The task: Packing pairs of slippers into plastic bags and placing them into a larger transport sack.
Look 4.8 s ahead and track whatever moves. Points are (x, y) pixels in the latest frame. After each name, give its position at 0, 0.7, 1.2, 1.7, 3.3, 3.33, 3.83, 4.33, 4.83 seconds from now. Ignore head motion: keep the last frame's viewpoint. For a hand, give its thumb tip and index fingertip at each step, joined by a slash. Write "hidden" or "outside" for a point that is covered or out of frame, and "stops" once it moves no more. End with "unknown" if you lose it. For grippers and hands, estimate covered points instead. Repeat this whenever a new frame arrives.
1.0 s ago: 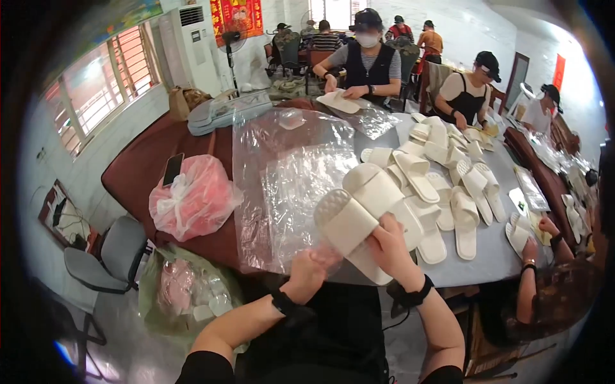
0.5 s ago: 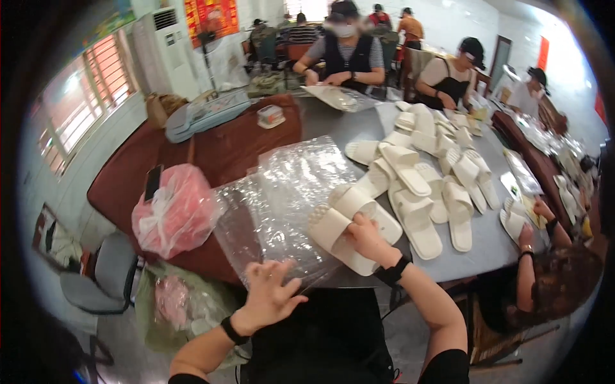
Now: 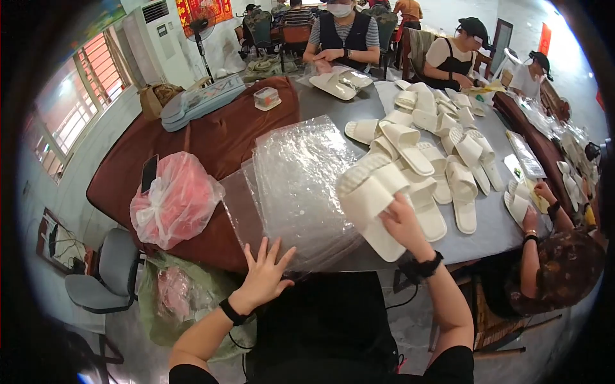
pair of white slippers: (375, 204) (406, 234) (399, 251) (368, 234) (332, 200) (332, 200) (333, 203) (328, 195) (204, 221)
clear plastic bag: (298, 200) (298, 200) (311, 187) (319, 190) (326, 208) (327, 209) (324, 192) (322, 184) (192, 212)
left hand: (291, 284)/(294, 250) (296, 258)/(299, 234) (312, 229)/(313, 215) (331, 240)/(335, 226) (296, 265)/(305, 256) (296, 264)/(303, 256) (296, 242)/(306, 218) (319, 227)/(327, 203) (188, 251)/(189, 235)
right hand: (382, 216)/(379, 206) (410, 246)/(409, 233) (402, 272)/(397, 257) (352, 241)/(351, 238) (391, 258)/(381, 249) (390, 256)/(382, 249) (383, 227)/(385, 218) (363, 201)/(355, 198) (332, 244)/(312, 218)

